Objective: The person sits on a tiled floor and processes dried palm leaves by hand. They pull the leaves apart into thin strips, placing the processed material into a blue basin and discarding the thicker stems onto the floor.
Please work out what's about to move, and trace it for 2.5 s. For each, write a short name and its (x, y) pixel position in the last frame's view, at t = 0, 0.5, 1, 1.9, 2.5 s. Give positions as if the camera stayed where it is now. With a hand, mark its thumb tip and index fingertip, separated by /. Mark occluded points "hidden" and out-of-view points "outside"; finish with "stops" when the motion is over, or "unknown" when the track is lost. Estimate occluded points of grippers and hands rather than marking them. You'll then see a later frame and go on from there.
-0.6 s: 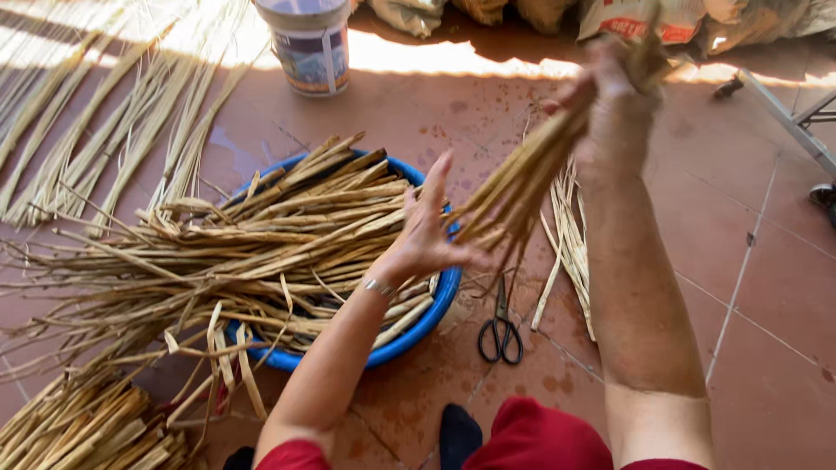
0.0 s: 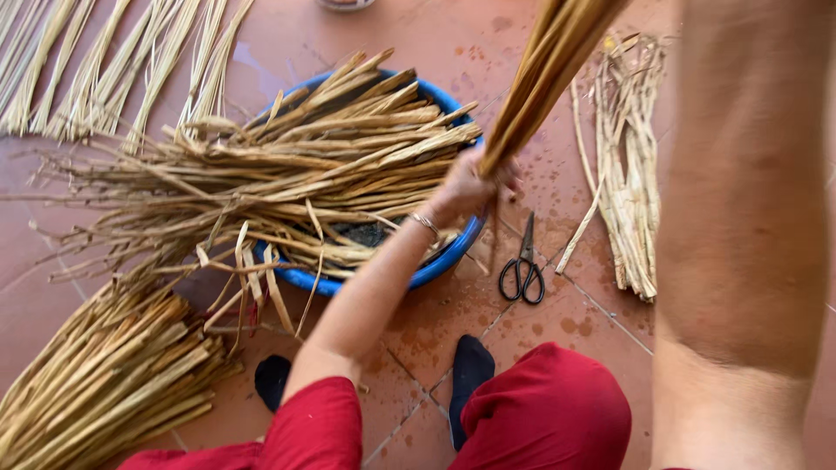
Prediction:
bundle of dried palm leaves: (546, 68) (421, 164) (368, 242) (475, 84) (498, 124)
left hand: (506, 167)/(513, 148) (343, 210)/(346, 208) (356, 255)/(355, 245) (343, 192)/(338, 191) (324, 188)/(328, 183)

